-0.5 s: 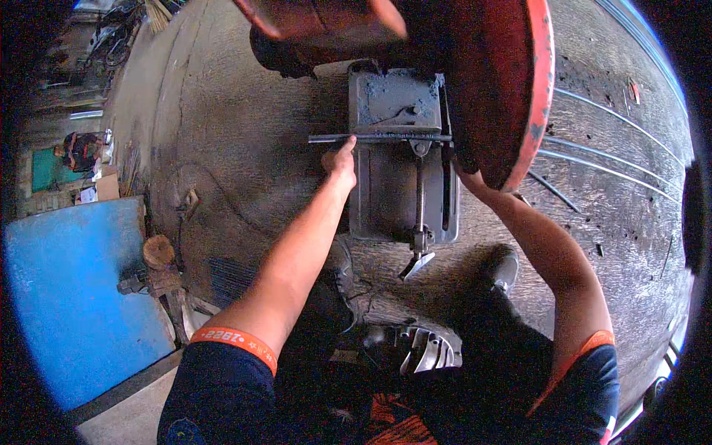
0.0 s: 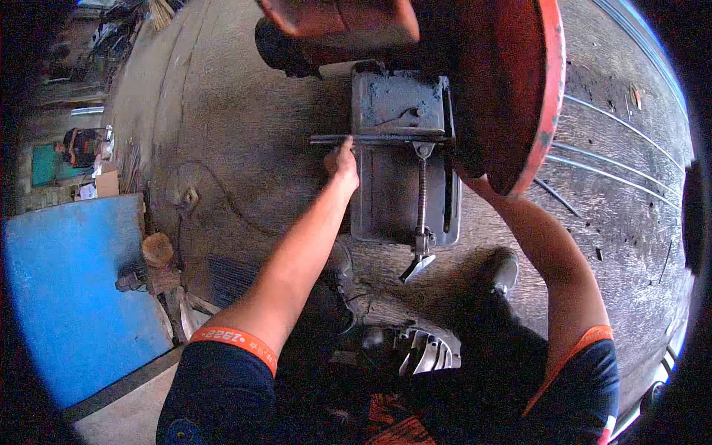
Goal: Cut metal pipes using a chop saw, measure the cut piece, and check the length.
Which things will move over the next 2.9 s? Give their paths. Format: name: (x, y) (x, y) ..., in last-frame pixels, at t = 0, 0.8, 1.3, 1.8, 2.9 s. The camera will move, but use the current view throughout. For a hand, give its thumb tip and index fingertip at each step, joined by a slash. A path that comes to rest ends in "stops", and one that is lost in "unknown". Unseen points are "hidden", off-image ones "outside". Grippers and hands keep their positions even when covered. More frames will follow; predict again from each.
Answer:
right hand: (448, 148)/(450, 140) (466, 149)/(466, 143) (466, 150)/(467, 143) (464, 153)/(464, 141) (462, 153)/(461, 142)

